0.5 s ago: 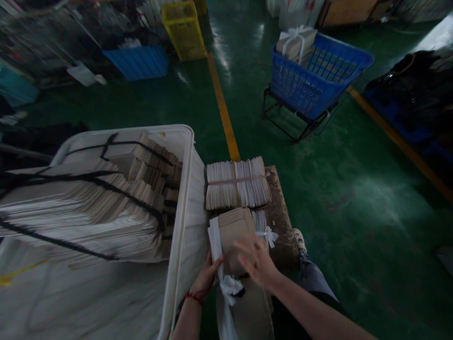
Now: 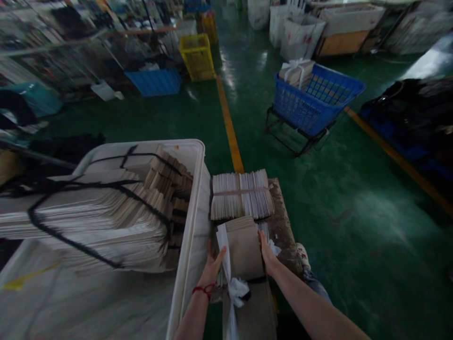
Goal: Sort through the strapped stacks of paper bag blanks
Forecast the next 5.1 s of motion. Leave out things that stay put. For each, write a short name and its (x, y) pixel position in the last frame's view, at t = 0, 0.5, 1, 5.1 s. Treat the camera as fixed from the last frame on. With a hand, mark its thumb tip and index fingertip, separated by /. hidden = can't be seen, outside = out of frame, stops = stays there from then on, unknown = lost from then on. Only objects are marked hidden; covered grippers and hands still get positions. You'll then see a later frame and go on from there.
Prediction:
tan paper blank bundle with white ribbon and black strap: (246, 280) (242, 247) (248, 258) (243, 290)
left hand: (232, 248)/(224, 241) (233, 235)/(231, 229) (241, 225)/(235, 221) (246, 322)/(223, 306)
right hand: (263, 233)/(249, 236) (250, 233)/(249, 223) (249, 231)/(255, 221) (252, 242)/(251, 235)

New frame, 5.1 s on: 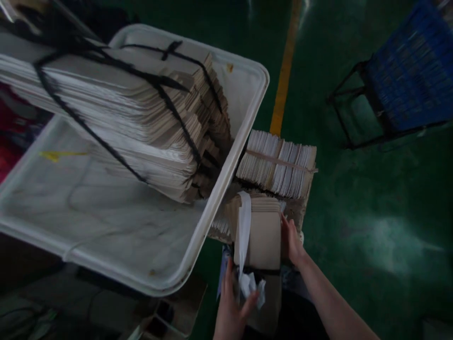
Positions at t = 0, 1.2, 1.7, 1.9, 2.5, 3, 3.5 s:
left hand: (251, 287)/(231, 261) (266, 322)/(263, 317) (277, 319)/(275, 319) (255, 295)/(237, 276) (230, 293)/(241, 269) (228, 276)/(245, 265) (235, 231)/(247, 217)
right hand: (282, 221)/(278, 212) (258, 224)/(269, 209) (259, 225)/(268, 210) unknown

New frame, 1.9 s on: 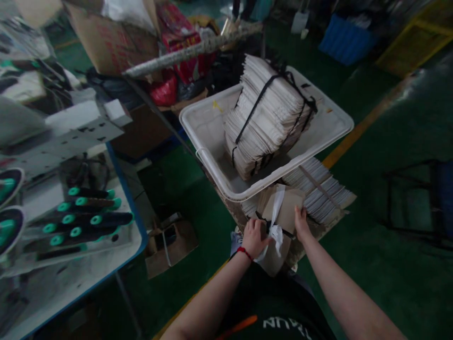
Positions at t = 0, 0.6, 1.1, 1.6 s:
left hand: (270, 240)/(263, 223) (257, 226)/(271, 219) (263, 216)/(275, 217) (278, 197)/(289, 195)

